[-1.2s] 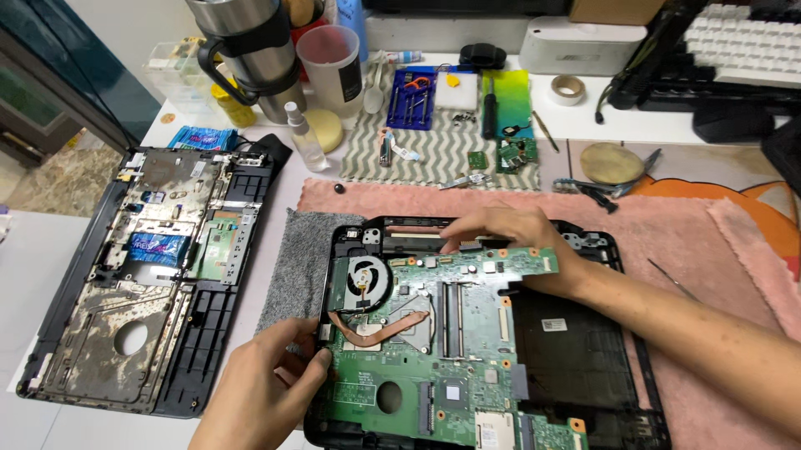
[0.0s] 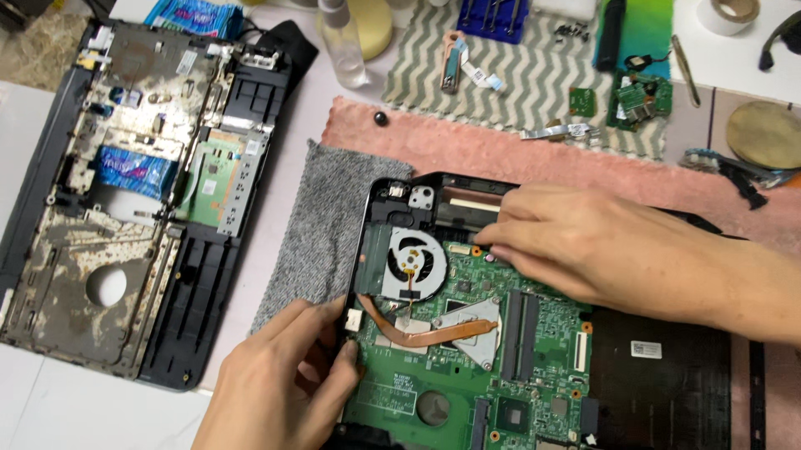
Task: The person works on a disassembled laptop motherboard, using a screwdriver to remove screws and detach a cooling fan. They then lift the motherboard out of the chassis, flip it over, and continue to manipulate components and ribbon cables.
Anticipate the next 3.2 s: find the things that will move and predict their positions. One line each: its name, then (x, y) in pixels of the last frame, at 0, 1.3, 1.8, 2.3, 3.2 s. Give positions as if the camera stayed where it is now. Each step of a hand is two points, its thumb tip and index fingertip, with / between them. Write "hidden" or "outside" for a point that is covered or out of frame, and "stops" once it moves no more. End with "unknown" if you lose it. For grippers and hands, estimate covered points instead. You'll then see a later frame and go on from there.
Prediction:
left hand: (353, 355)/(351, 316) (427, 315)/(434, 244) (426, 307)/(425, 246) (423, 309)/(420, 250) (473, 286)/(436, 256)
right hand: (502, 263)/(483, 245) (488, 262)/(473, 251) (480, 249)/(486, 243) (493, 257)/(484, 254) (492, 262)/(491, 255)

